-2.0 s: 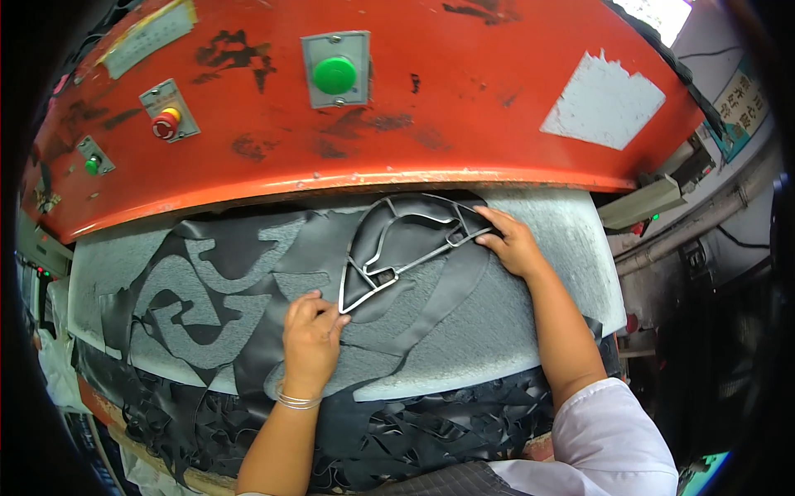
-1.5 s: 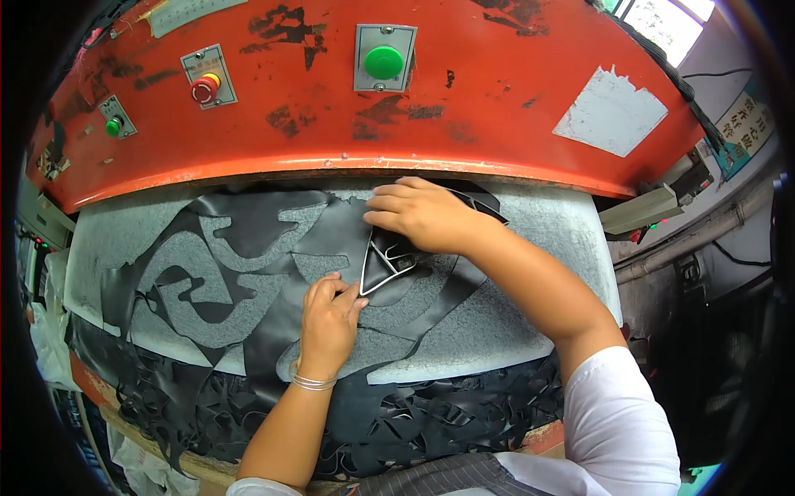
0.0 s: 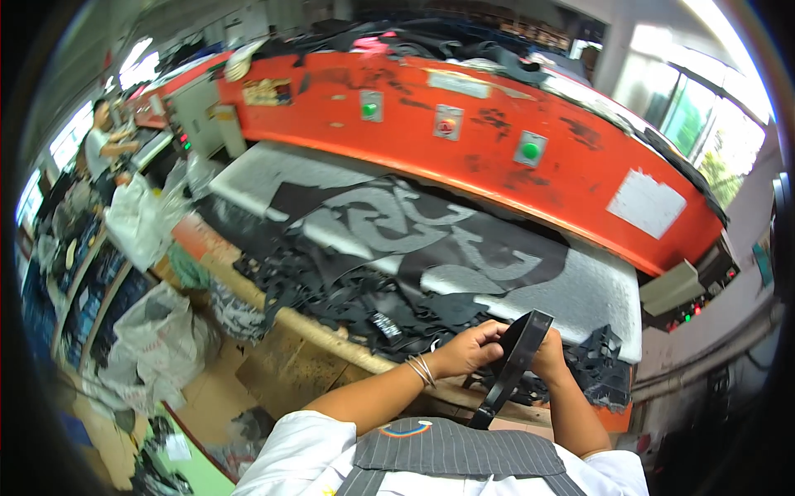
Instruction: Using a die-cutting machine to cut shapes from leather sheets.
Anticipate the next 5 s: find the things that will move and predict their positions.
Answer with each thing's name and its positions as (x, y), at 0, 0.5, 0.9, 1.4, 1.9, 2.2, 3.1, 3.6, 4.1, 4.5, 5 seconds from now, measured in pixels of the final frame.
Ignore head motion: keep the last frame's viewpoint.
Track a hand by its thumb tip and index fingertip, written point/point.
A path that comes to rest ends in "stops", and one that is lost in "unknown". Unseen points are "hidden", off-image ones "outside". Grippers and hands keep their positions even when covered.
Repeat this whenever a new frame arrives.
large curved metal cutting die: (515, 360) (385, 403) (353, 414) (348, 419) hidden hidden (514, 329) (551, 269) (512, 199) (507, 189) (515, 188)
curved black leather cutouts: (507, 343) (357, 402) (296, 464) outside outside outside hidden hidden hidden hidden hidden
left hand: (504, 355)/(513, 333) (346, 416)/(346, 403) (284, 484)/(283, 475) outside unknown
right hand: (510, 343)/(512, 333) (375, 377)/(363, 372) (341, 399)/(340, 397) (325, 378)/(330, 382) (393, 317)/(389, 327) (412, 332)/(415, 325) (520, 364)/(530, 352) (569, 290)/(578, 285) (519, 218)/(526, 220) (512, 196)/(507, 188) (500, 201)/(493, 199)

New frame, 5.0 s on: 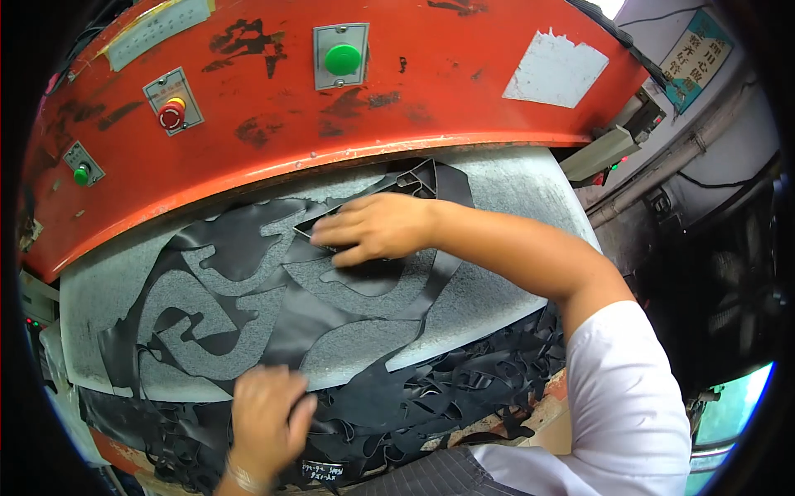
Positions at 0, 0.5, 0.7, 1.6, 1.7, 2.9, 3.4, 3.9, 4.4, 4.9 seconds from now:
large curved metal cutting die: (379, 205) (406, 242) (402, 231) (410, 208) (406, 209) (411, 204) (412, 205) (410, 224) hidden hidden
left hand: (312, 400)/(305, 382) (317, 257)/(309, 216) (338, 284)/(335, 246) (356, 280)/(350, 257) (349, 281)/(347, 261) (349, 273)/(348, 253) (355, 275)/(354, 255) (352, 290)/(344, 274) (67, 350)/(51, 341) (233, 481)/(226, 477)
right hand: (366, 253)/(350, 253) (408, 177)/(405, 169) (434, 184)/(440, 179) (467, 203)/(458, 169) (464, 201)/(454, 169) (473, 193)/(463, 171) (476, 194)/(465, 172) (505, 193)/(507, 158) (389, 235)/(423, 194) (431, 465)/(440, 436)

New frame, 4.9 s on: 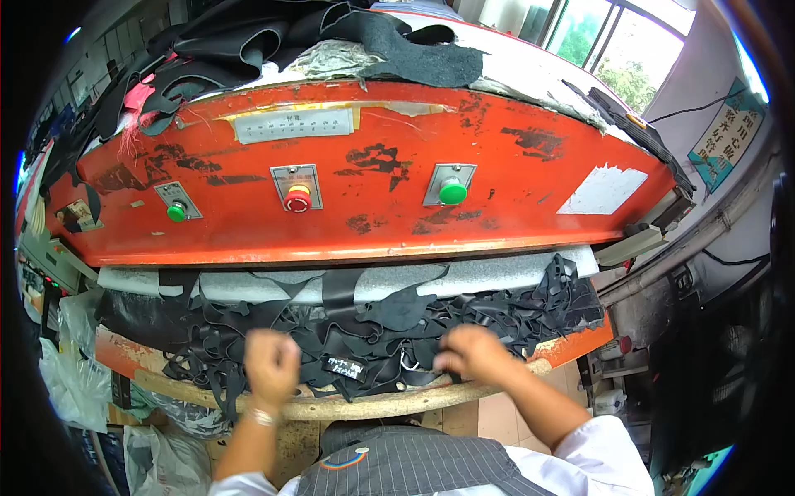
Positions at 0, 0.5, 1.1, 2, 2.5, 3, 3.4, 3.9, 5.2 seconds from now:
large curved metal cutting die: hidden hidden (456, 244) (640, 268) (555, 61) hidden hidden hidden hidden
medium bell-shaped metal cutting die: (412, 360) (412, 360) (412, 360) (412, 360) (412, 360) (412, 360) (412, 360) (412, 360) (442, 477)
black leather sheet with cutouts: (338, 283) (338, 283) (338, 283) (338, 283) (338, 283) (368, 310) (378, 311) (372, 305) (325, 324)
sliding press table with white cutting board: (354, 291) (374, 309) (347, 312) stops
left hand: (288, 344)/(282, 341) (356, 401)/(346, 401) (392, 259)/(397, 240) (396, 265)/(399, 249) (458, 296)/(457, 290) (341, 264)/(333, 256) (337, 366)/(331, 358) (364, 317)/(352, 311) (160, 375)/(159, 372)
right hand: (438, 363)/(448, 342) (440, 405)/(438, 382) (396, 269)/(414, 246) (638, 298)/(643, 286) (568, 91)/(576, 74) (563, 128)/(565, 108) (460, 383)/(433, 379) (438, 368)/(428, 361) (495, 477)/(489, 456)

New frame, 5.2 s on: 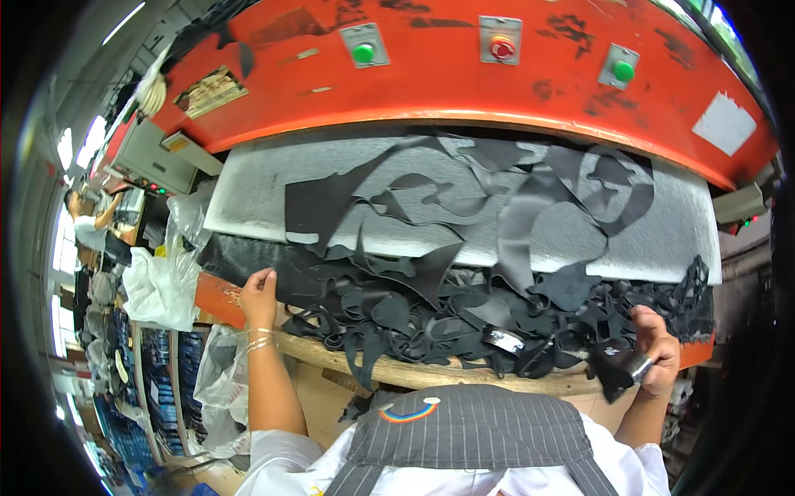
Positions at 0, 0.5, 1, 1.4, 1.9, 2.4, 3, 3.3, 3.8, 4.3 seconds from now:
medium bell-shaped metal cutting die: (617, 370) (412, 289) (284, 215) (298, 209) (287, 206) (293, 202) (287, 198) (272, 193) hidden hidden
black leather sheet with cutouts: (509, 205) (417, 202) (398, 199) (409, 205) stops
sliding press table with white cutting board: (466, 236) (466, 236) (466, 236) (466, 236) (466, 236) (466, 236) (466, 236) (466, 236) (466, 236) (312, 293)
left hand: (275, 269)/(272, 267) (288, 210)/(280, 215) (280, 229)/(267, 205) (278, 224)/(276, 218) (279, 221)/(265, 198) (277, 207)/(272, 184) (271, 204)/(265, 181) (274, 194)/(276, 184) (326, 191)/(331, 203) (285, 353)/(282, 352)
right hand: (650, 380)/(638, 364) (409, 281)/(422, 231) (296, 227)/(283, 202) (317, 240)/(319, 203) (297, 238)/(299, 207) (299, 234)/(304, 203) (292, 231)/(299, 197) (474, 132)/(517, 113) (685, 150)/(701, 177) (364, 225)/(394, 191)

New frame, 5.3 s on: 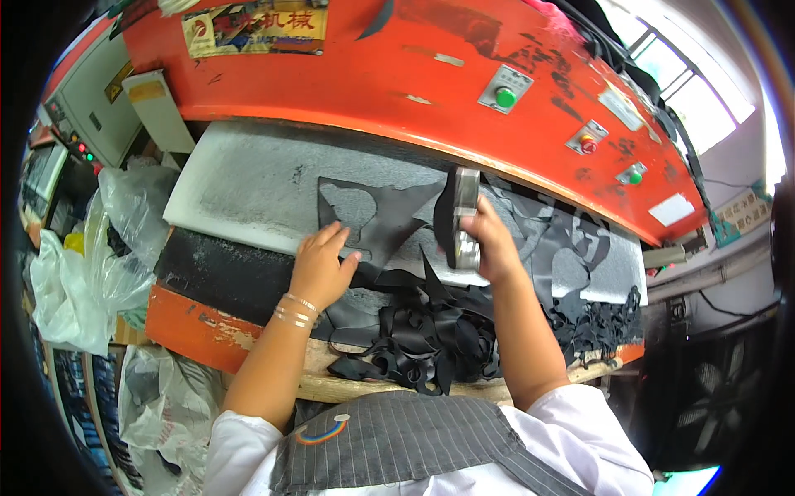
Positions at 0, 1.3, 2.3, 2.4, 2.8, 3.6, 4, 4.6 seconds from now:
medium bell-shaped metal cutting die: (463, 218) (423, 327) stops
small oval metal cutting die: hidden (545, 324) (545, 324) (545, 324) (545, 324) (556, 298) (491, 245) (487, 250)
black leather sheet with cutouts: (509, 229) (509, 229) (516, 225) (514, 225) (527, 221) (531, 220) (536, 208) (559, 207)
small black leather cutout: (445, 217) (199, 284) (471, 220) (474, 219) (464, 182) (476, 200) (475, 207) (476, 212)
left hand: (357, 256)/(346, 223) (175, 277)/(182, 267) (480, 232)/(467, 224) (484, 230)/(469, 218) (475, 192)/(459, 184) (479, 211)/(470, 201) (479, 218)/(469, 207) (487, 231)/(475, 202)
right hand: (462, 224)/(452, 196) (443, 327)/(446, 297) (507, 232)/(511, 228) (505, 228)/(509, 219) (568, 293)/(577, 284) (565, 303)/(565, 298) (496, 254)/(499, 233) (490, 265)/(497, 241)

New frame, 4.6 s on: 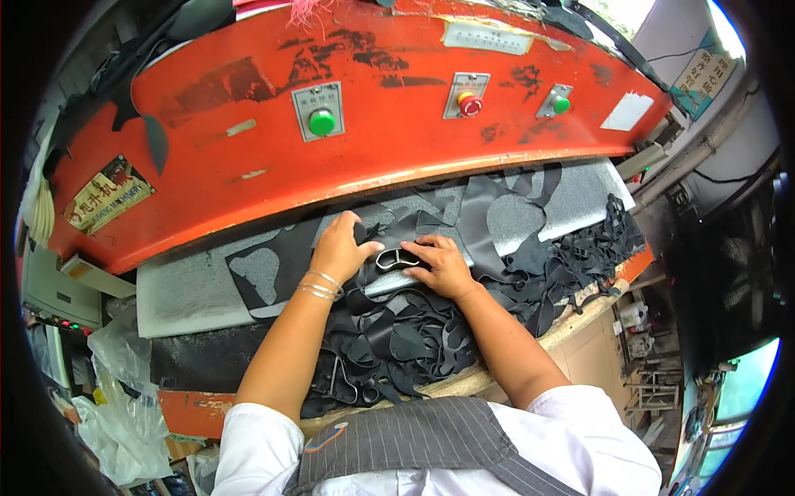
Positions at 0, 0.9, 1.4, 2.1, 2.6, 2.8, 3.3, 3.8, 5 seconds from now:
small oval metal cutting die: (396, 259) hidden hidden (407, 263) (398, 239) (397, 237) hidden hidden (301, 268)
black leather sheet with cutouts: (410, 223) (410, 223) (410, 223) (410, 223) (410, 223) (410, 223) (410, 223) (410, 223) (363, 237)
small black leather cutout: (360, 232) (356, 204) (334, 438) hidden hidden hidden (352, 184) (296, 451) (265, 302)
sliding press table with white cutting board: (404, 267) (404, 267) (411, 297) (402, 277) (402, 277) (402, 277) (402, 277) (392, 302) (302, 300)
left hand: (380, 245)/(355, 222) (375, 188)/(353, 205) (412, 419)/(404, 418) (375, 256)/(378, 242) (370, 245)/(375, 230) (370, 236)/(374, 222) (362, 170)/(349, 173) (302, 443)/(298, 447) (275, 304)/(266, 296)
right hand: (406, 274)/(403, 246) (599, 127)/(625, 126) (451, 422)/(440, 398) (413, 271)/(417, 245) (403, 253)/(400, 223) (404, 252)/(401, 222) (606, 115)/(626, 122) (438, 448)/(423, 420) (312, 278)/(292, 254)

